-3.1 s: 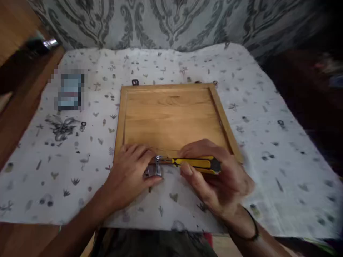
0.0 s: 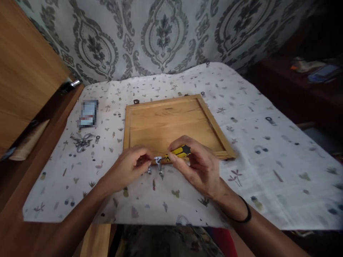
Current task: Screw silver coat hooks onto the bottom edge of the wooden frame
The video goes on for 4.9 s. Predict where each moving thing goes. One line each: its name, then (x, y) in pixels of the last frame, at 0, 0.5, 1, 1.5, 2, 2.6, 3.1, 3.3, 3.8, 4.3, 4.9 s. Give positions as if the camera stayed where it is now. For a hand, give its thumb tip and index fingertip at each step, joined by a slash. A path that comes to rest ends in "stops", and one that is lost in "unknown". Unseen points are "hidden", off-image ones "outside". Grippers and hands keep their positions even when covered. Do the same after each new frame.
left hand: (151, 160)/(153, 163) (159, 160)/(156, 163) (164, 159)/(160, 162) (162, 159)/(159, 163) (162, 160)/(159, 164) (160, 159)/(157, 163) (158, 158)/(157, 164) (153, 154)/(154, 159) (153, 167)/(153, 159) (152, 156)/(153, 164) (154, 156)/(153, 163)

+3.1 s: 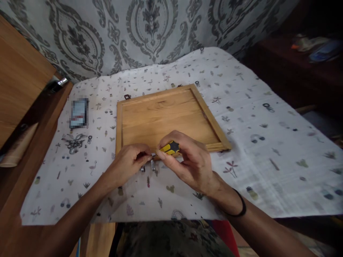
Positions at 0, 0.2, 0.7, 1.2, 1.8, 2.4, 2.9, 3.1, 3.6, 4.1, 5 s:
left hand: (150, 155)/(150, 161) (144, 152)/(146, 156) (145, 165)/(146, 156) (145, 153)/(146, 161) (147, 153)/(146, 161) (147, 153)/(147, 162) (135, 158)/(147, 156) (135, 157)/(147, 156) (145, 152)/(147, 159) (148, 152)/(143, 161) (138, 159)/(150, 159)

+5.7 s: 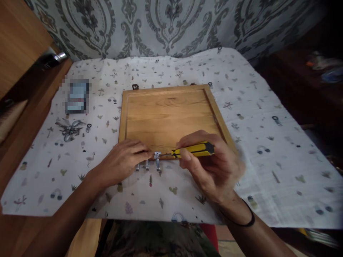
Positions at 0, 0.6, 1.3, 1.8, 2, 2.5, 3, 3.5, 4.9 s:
yellow and black screwdriver: (189, 151) (189, 158) (185, 153) (173, 155) (172, 154) (156, 151) (153, 154) (158, 154) (172, 152)
left hand: (142, 152)/(154, 156) (143, 152)/(153, 157) (143, 152)/(153, 157) (146, 156)/(152, 159) (146, 156)/(153, 160) (147, 160)/(150, 165) (146, 160)/(151, 164) (144, 155)/(151, 160) (133, 150)/(152, 158)
right hand: (177, 150)/(180, 150) (177, 157)/(178, 154) (173, 155)/(177, 151) (169, 158)/(164, 152) (160, 157)/(167, 151) (158, 146)/(162, 129) (160, 144)/(156, 128) (166, 138)/(157, 128) (173, 144)/(169, 137)

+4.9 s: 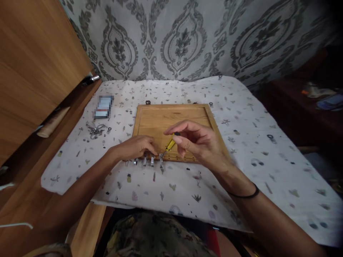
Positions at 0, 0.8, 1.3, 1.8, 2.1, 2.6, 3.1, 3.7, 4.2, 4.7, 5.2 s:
yellow and black screwdriver: (171, 144) (168, 144) (170, 142) (179, 139) (180, 148) (179, 155) (177, 158) stops
left hand: (143, 151)/(158, 159) (145, 146)/(157, 156) (144, 148)/(158, 156) (145, 148)/(158, 156) (148, 149)/(158, 157) (148, 149)/(159, 158) (148, 150)/(159, 158) (149, 148)/(157, 154) (149, 150)/(157, 158) (158, 154)/(158, 157) (157, 155)/(158, 157)
right hand: (171, 138)/(170, 136) (171, 136)/(173, 133) (173, 134)/(174, 133) (190, 125)/(191, 127) (167, 145)/(171, 150) (162, 155)/(164, 159) (171, 155)/(167, 160) (170, 155)/(166, 159) (169, 156)/(166, 159) (169, 156)/(166, 160) (166, 154)/(163, 157)

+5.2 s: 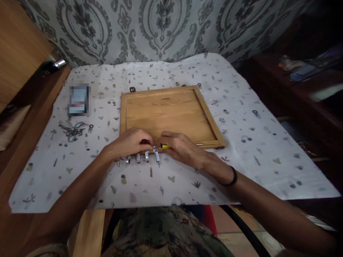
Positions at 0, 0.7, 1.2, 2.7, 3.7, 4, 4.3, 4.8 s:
yellow and black screwdriver: (171, 146) (172, 145) (193, 128) (169, 137) (164, 135) (157, 134) (157, 134) (157, 138)
small screw: (155, 146) (154, 146) (155, 146) (156, 147) (148, 144) (146, 145) (143, 145) (143, 146)
right hand: (160, 145)/(157, 149) (159, 146)/(157, 150) (180, 126)/(171, 128) (167, 136)/(162, 136) (153, 142)/(161, 134) (160, 130)/(150, 128) (150, 141)/(151, 129) (151, 144)/(153, 133)

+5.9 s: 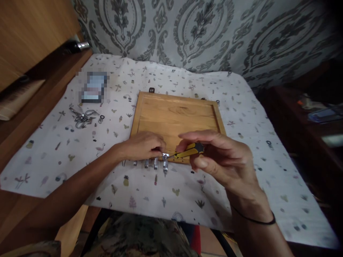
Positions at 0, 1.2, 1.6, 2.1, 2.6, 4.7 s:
yellow and black screwdriver: (186, 152) (181, 153) (189, 152) (191, 156) (174, 154) (188, 164)
right hand: (186, 158)/(181, 140) (184, 148)/(183, 151) (182, 128)/(195, 163) (222, 135)/(187, 165) (179, 152)/(188, 170) (196, 136)/(180, 139)

